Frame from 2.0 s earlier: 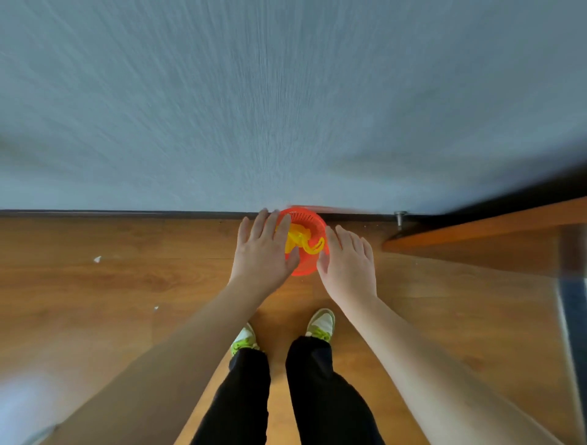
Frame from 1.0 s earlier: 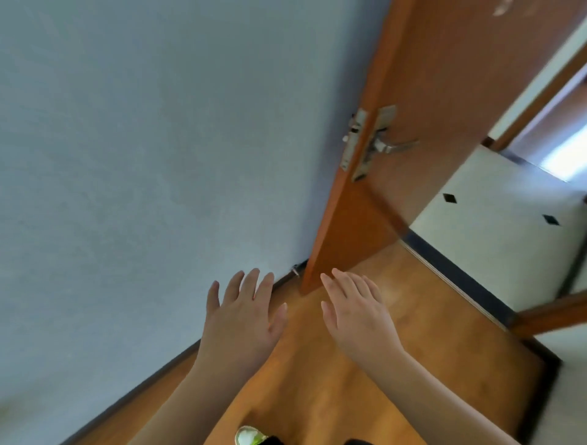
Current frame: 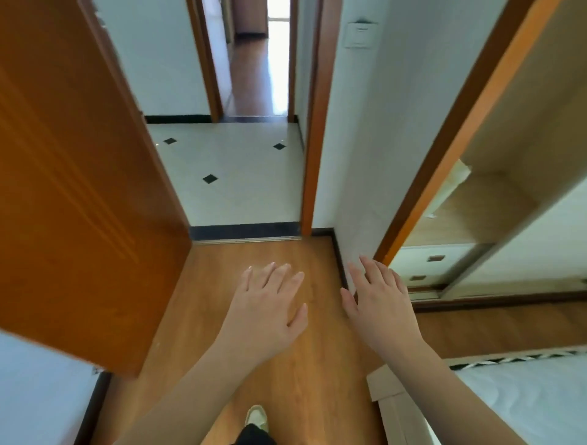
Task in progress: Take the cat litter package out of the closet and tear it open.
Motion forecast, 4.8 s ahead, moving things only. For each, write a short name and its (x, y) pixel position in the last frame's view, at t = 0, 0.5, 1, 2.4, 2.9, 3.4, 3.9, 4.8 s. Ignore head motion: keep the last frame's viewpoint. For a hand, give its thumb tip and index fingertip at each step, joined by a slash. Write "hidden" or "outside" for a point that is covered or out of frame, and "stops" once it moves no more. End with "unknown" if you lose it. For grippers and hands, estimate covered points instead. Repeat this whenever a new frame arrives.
white and yellow cat litter bag: (449, 185) (449, 185) (449, 185) (449, 185) (446, 153) (488, 187) (585, 237) outside
left hand: (306, 303)/(299, 280) (398, 220)/(400, 197) (462, 197)/(456, 185) (474, 168)/(475, 142) (472, 168)/(471, 145) (480, 187)/(496, 152) outside outside
right hand: (341, 286)/(349, 260) (414, 227)/(429, 210) (470, 221)/(485, 209) (464, 168)/(470, 152) (474, 177)/(464, 179) (518, 190)/(520, 193) outside outside

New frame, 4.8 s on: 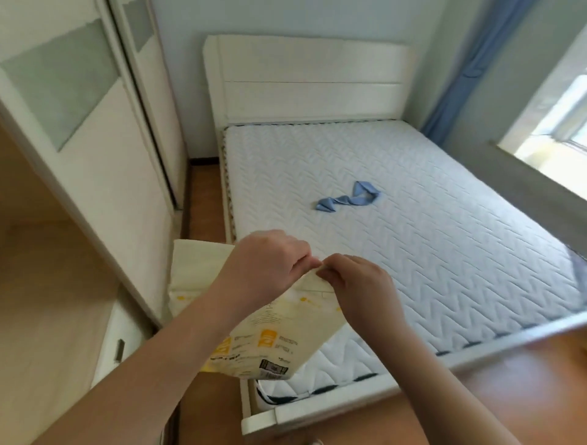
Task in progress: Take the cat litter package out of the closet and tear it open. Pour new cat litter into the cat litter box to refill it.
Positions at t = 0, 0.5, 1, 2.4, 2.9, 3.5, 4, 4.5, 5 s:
white and yellow cat litter bag: (263, 317) (465, 340) outside outside outside outside outside outside outside
left hand: (320, 257)/(302, 262) (478, 323)/(426, 245) outside outside outside outside outside outside outside
right hand: (326, 268)/(328, 278) outside outside outside outside outside outside outside outside

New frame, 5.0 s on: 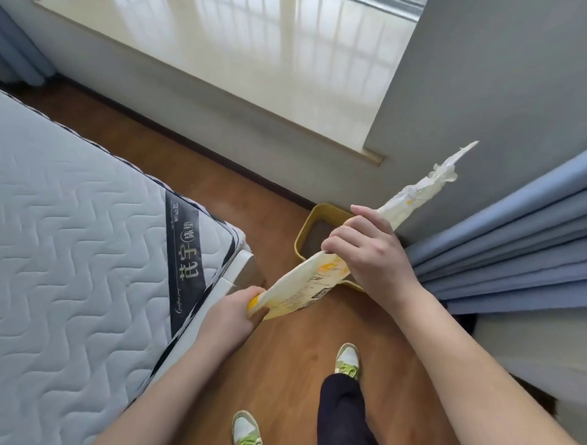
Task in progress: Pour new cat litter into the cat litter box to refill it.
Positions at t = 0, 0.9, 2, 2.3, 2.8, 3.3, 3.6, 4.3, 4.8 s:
white and yellow cat litter bag: (339, 257) (323, 249) (313, 267) (315, 264) (315, 253) (314, 259) (312, 258) (316, 260) (322, 255)
left hand: (270, 303)/(272, 296) (281, 258)/(280, 255) (291, 258)/(292, 257) (291, 258)/(289, 253) (288, 251)/(287, 252) (284, 246)/(284, 249) (284, 246)/(284, 249) (291, 249)/(289, 250) (302, 243)/(301, 243)
right hand: (351, 229)/(335, 243) (335, 229)/(331, 232) (311, 249)/(311, 247) (310, 245)/(310, 245) (319, 237)/(318, 236) (333, 243)/(337, 235) (340, 244)/(344, 241) (348, 247)/(351, 246) (357, 244)/(359, 250)

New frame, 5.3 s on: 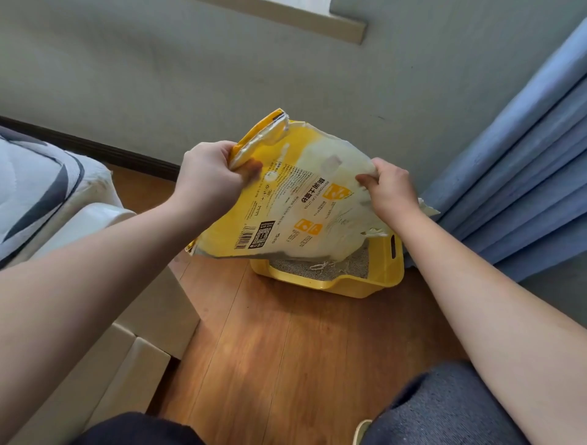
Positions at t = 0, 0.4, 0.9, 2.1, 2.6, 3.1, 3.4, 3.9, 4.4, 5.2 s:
white and yellow cat litter bag: (301, 195) (305, 191) (306, 196) (276, 183) (300, 193) (280, 194) (269, 191) (293, 205) (312, 219) (297, 240)
left hand: (261, 157)/(259, 161) (260, 158)/(256, 161) (262, 161)/(257, 165) (230, 150)/(221, 159) (245, 161)/(238, 168) (212, 145)/(206, 156) (198, 151)/(198, 156) (232, 178)/(228, 179) (246, 208)/(240, 192) (276, 196)/(269, 211)
right hand: (359, 170)/(363, 179) (364, 165)/(367, 172) (363, 168)/(366, 176) (330, 141)/(331, 148) (352, 153)/(355, 157) (333, 167)/(335, 171) (323, 168)/(324, 175) (337, 167)/(340, 173) (344, 170)/(344, 174) (316, 192)/(312, 168)

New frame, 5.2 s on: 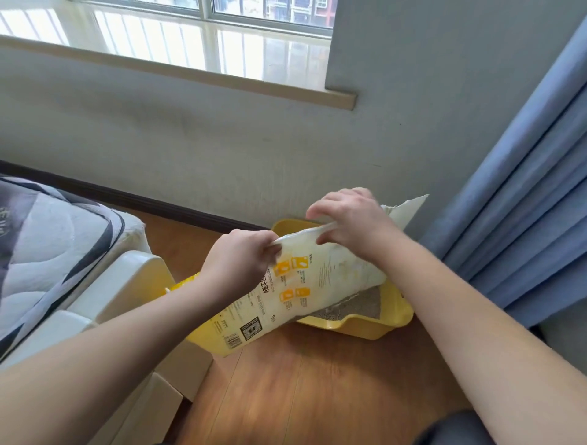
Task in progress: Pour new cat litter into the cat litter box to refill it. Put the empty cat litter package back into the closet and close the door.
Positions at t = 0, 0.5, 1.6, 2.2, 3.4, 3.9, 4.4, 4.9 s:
white and yellow cat litter bag: (298, 280) (298, 275) (279, 270) (289, 258) (337, 76) hidden hidden hidden
left hand: (278, 241)/(273, 254) (268, 252)/(261, 263) (288, 214)/(289, 232) (276, 198)/(285, 207) (262, 78)/(271, 57) unknown
right hand: (314, 236)/(309, 216) (337, 205)/(340, 209) (397, 178)/(406, 168) (394, 211)/(376, 213) (460, 55)/(449, 73) unknown

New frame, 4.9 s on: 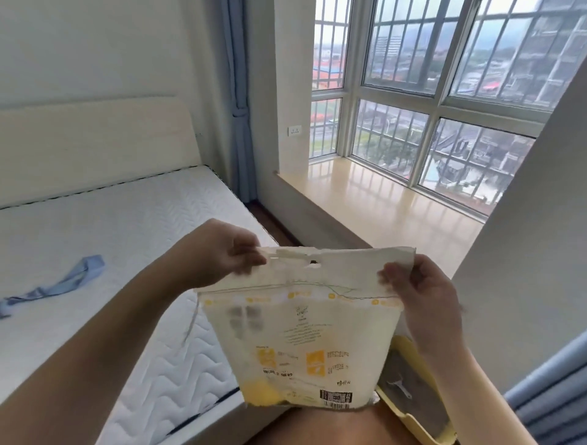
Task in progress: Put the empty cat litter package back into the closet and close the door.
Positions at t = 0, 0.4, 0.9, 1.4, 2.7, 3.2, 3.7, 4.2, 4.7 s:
white and yellow cat litter bag: (301, 326) (223, 380) outside hidden hidden hidden hidden hidden hidden
left hand: (270, 258)/(258, 266) (203, 309)/(198, 312) outside unknown
right hand: (387, 266)/(388, 266) (296, 323)/(296, 264) outside outside unknown

